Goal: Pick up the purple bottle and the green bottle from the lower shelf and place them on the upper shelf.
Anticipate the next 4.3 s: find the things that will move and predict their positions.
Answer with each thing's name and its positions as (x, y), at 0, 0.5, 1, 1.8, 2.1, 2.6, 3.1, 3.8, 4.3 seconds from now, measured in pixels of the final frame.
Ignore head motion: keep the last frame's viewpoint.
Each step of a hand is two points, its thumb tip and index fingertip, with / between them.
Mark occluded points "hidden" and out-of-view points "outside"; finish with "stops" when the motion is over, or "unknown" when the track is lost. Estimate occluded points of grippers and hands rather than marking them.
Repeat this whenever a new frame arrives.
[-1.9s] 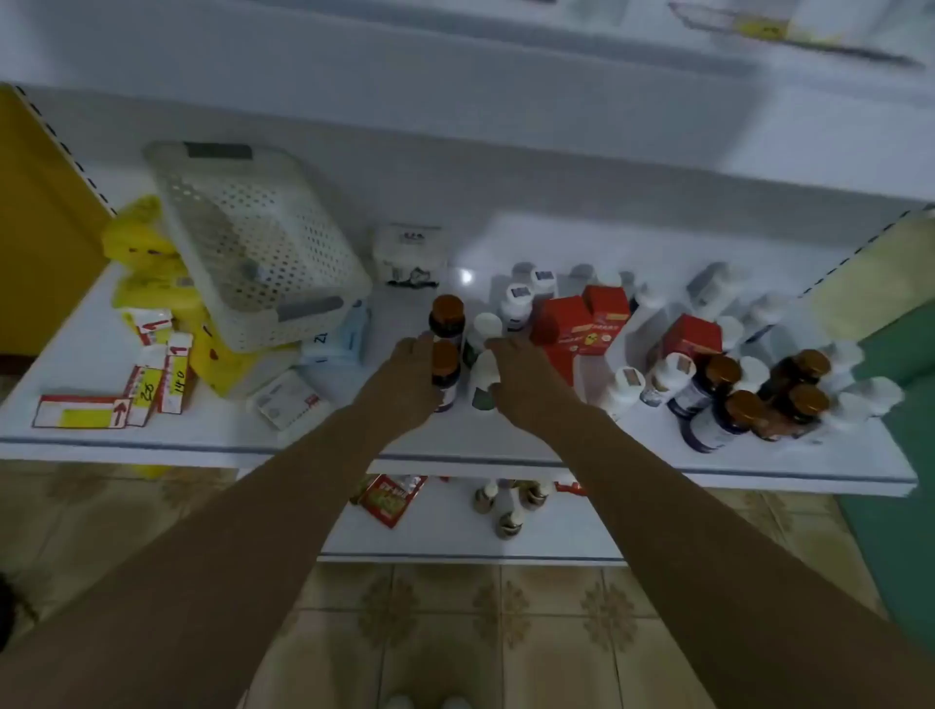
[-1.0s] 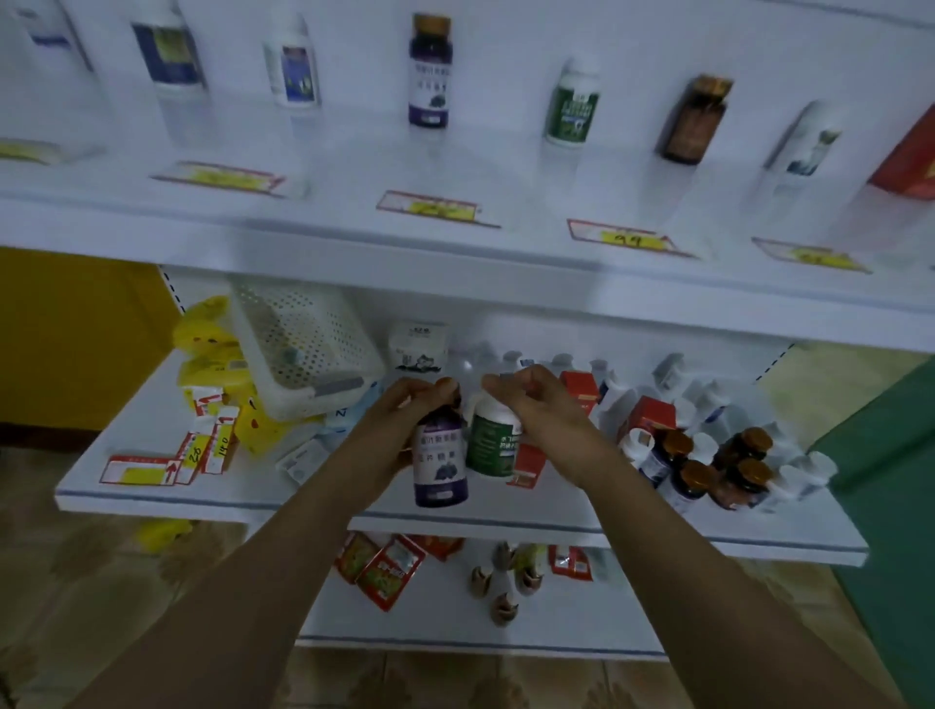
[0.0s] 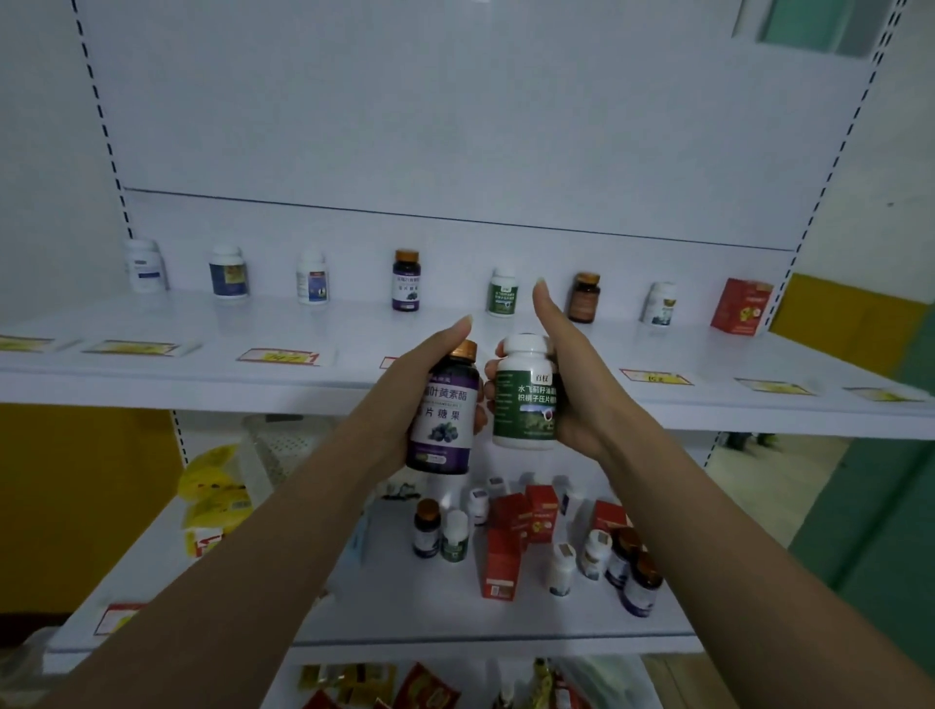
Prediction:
purple bottle with orange cap: (444, 409) (455, 375) (481, 314) (479, 301) (477, 305) (473, 308) (439, 286) (429, 290) (431, 279)
white bottle with green label: (524, 392) (533, 366) (549, 320) (525, 306) (523, 306) (522, 305) (525, 295) stops
left hand: (477, 325)/(480, 372) (490, 289)/(488, 331) (516, 240)/(512, 273) (514, 239)/(505, 258) (507, 247)/(500, 261) (499, 259)/(496, 267) (472, 251)/(455, 238) (441, 257)/(437, 249) (468, 297)/(453, 285)
right hand: (532, 286)/(500, 354) (536, 259)/(510, 323) (539, 282)/(542, 281) (526, 284)/(528, 275) (523, 280)/(529, 271) (522, 276)/(534, 261) (508, 315)/(514, 311) (495, 317)/(500, 313) (511, 319)/(513, 316)

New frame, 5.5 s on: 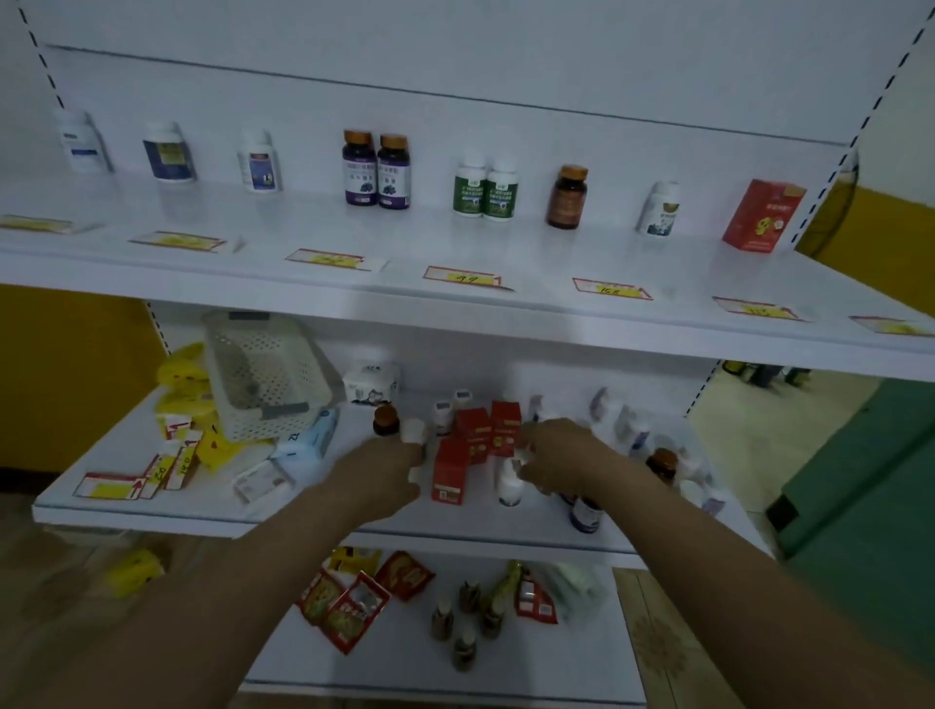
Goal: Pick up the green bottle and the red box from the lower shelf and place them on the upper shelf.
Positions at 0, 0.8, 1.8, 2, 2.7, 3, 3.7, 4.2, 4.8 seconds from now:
white bottle with green label: (413, 434) hidden (410, 445) (431, 425) (514, 338) (537, 305) (730, 216) (776, 212) (742, 208)
red box with yellow chick: (450, 471) (441, 462) (477, 424) (518, 399) (618, 326) (679, 305) (917, 212) (872, 227) (817, 216)
left hand: (420, 483)/(418, 457) (406, 438)/(423, 412) (435, 384)/(445, 397) (459, 335)/(463, 364) (602, 282)/(576, 284) (616, 218)/(592, 251) (820, 144)/(773, 173) (856, 158)/(807, 178) (805, 165)/(771, 181)
right hand: (526, 464)/(521, 452) (448, 467)/(453, 437) (531, 380)/(476, 382) (582, 330)/(507, 338) (717, 224)/(596, 265) (712, 236)/(683, 259) (928, 144)/(863, 181) (864, 194)/(852, 194) (827, 184)/(803, 193)

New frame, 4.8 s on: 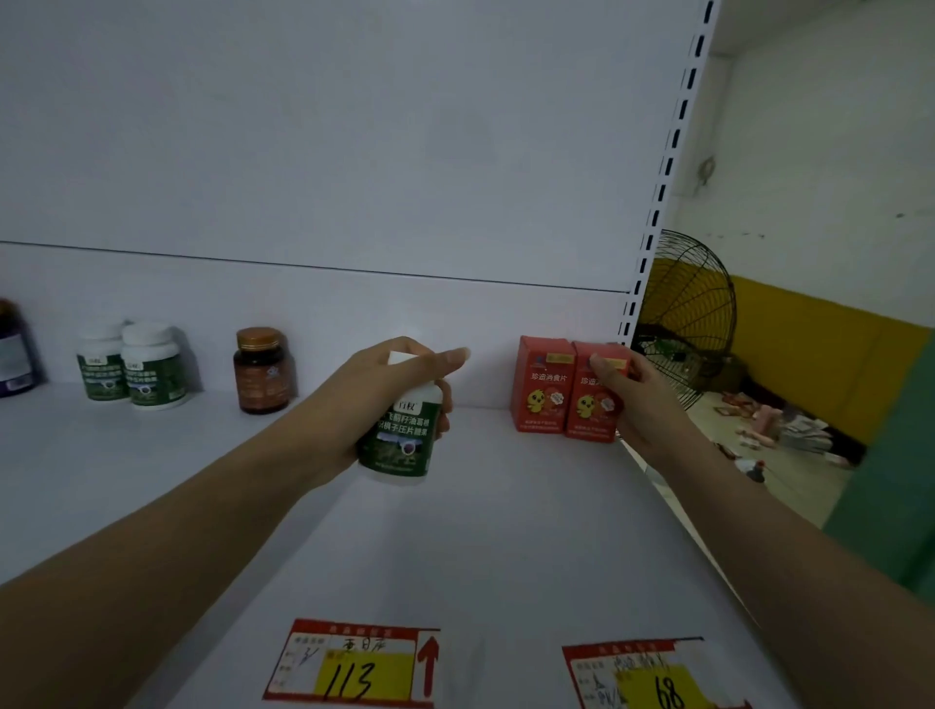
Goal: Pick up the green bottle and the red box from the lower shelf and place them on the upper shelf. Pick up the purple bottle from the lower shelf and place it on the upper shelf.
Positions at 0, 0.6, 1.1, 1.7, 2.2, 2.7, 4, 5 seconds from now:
white bottle with green label: (400, 421) (383, 436) (313, 438) outside outside (67, 387) (69, 373) (69, 373)
left hand: (468, 357)/(445, 373) (444, 375)/(426, 389) (379, 370)/(362, 388) outside/(27, 404) outside (53, 357)/(63, 338) outside outside
right hand: (586, 354)/(594, 351) (586, 364)/(606, 347) (561, 376)/(583, 326) (237, 466)/(295, 431) (63, 459)/(147, 443) (121, 428)/(183, 420) outside outside

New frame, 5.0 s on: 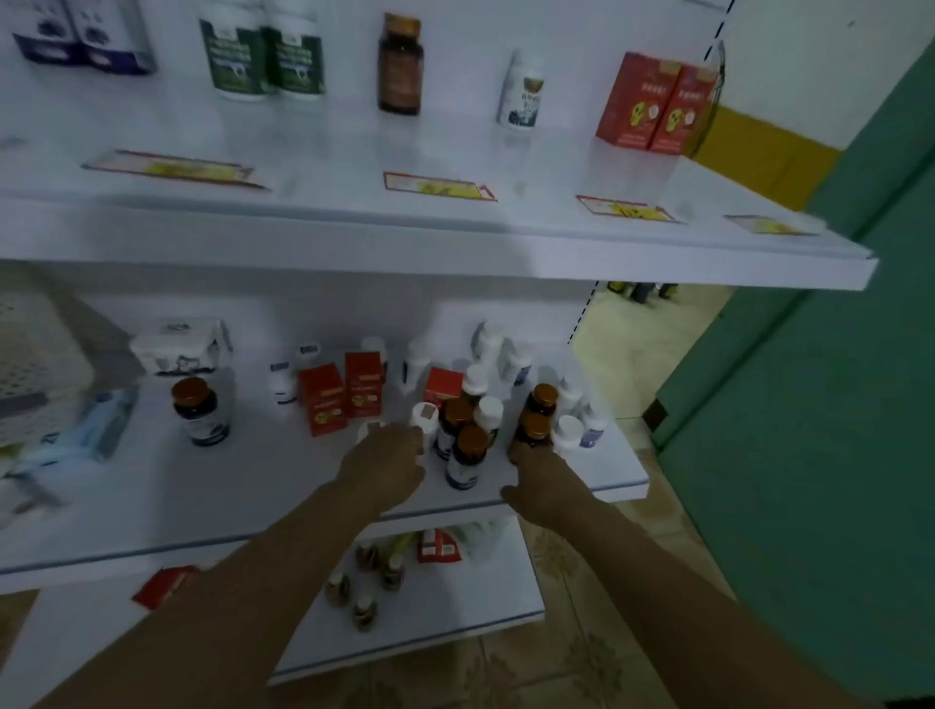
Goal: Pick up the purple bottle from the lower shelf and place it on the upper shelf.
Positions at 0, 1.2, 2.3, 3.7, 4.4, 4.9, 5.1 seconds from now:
purple bottle with orange cap: (453, 428) (464, 428) hidden outside (7, 5) outside outside
purple bottle with orange cap: (466, 458) (501, 449) (207, 37) (30, 3) (62, 9) (73, 10) (70, 12)
left hand: (419, 462)/(420, 439) (490, 399)/(474, 385) unknown
right hand: (499, 485)/(511, 462) (486, 443)/(495, 425) outside outside outside (15, 4)/outside (28, 29)/(106, 40)

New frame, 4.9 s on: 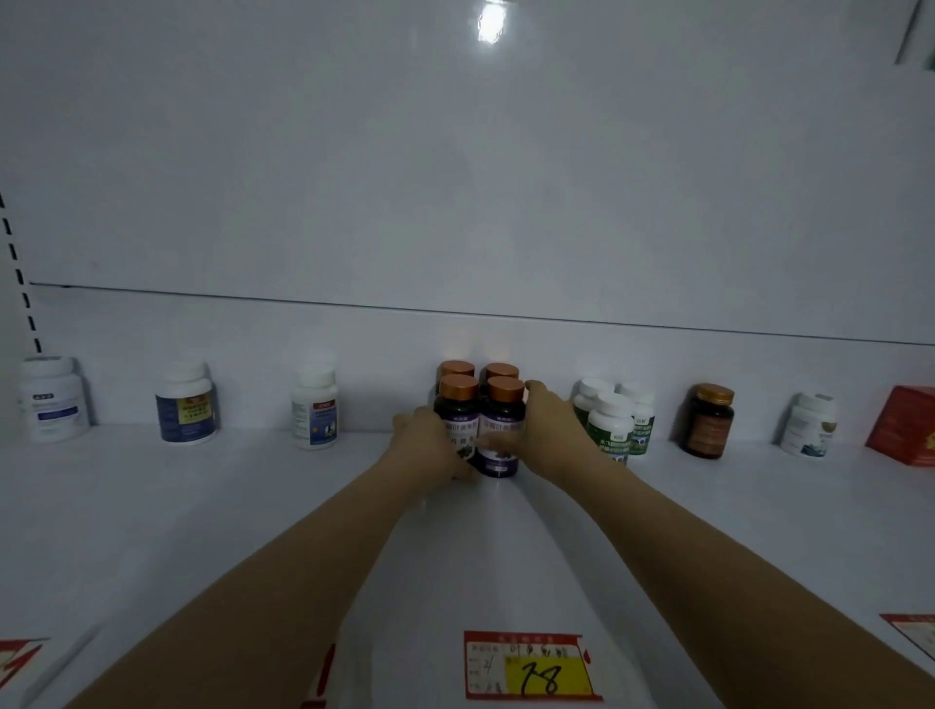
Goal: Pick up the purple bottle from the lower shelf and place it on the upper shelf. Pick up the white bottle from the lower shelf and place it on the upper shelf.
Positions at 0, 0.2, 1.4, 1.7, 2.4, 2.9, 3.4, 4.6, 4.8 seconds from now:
left hand: (480, 475)/(447, 432) (467, 491)/(433, 453) outside outside outside outside outside outside outside
right hand: (479, 438)/(512, 398) (509, 469)/(538, 457) outside outside outside outside outside outside outside

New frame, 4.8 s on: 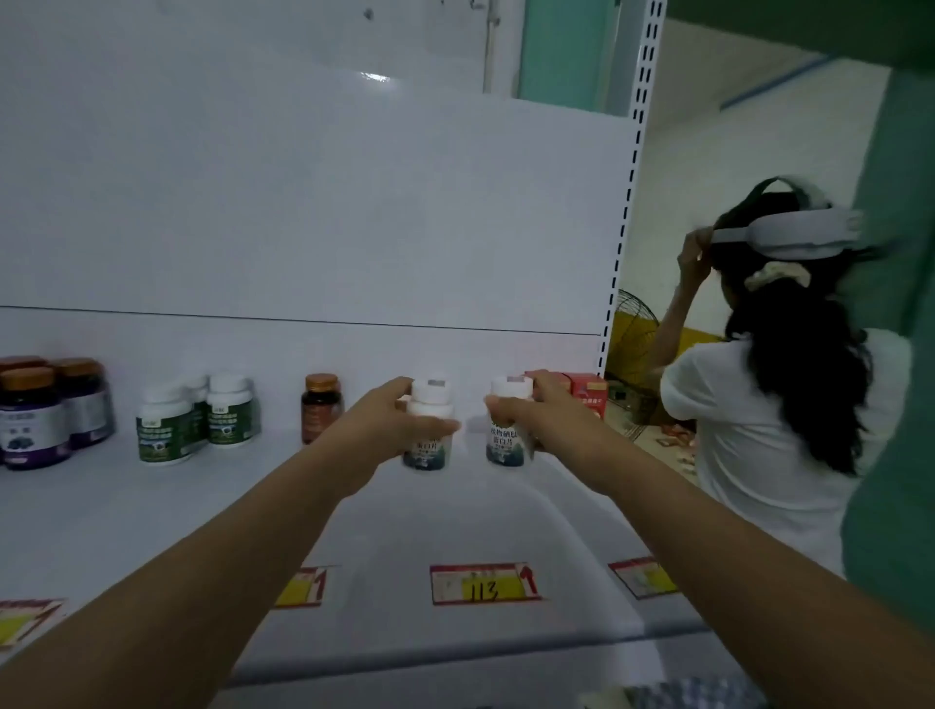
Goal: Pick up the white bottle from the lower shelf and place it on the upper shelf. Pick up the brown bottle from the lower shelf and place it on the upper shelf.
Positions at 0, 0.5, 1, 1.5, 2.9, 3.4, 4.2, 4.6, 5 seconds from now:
small white bottle with teal print: (428, 424) (439, 412) (439, 418) (436, 415) (449, 449) stops
small white bottle with teal print: (510, 421) (479, 415) (469, 408) (467, 406) (482, 435) stops
left hand: (461, 423)/(441, 395) (457, 421)/(440, 399) (449, 433)/(439, 416) (455, 460)/(427, 426) outside outside outside outside outside
right hand: (488, 395)/(502, 385) (471, 411)/(475, 397) (454, 415)/(471, 397) (470, 428)/(488, 414) outside outside outside outside outside

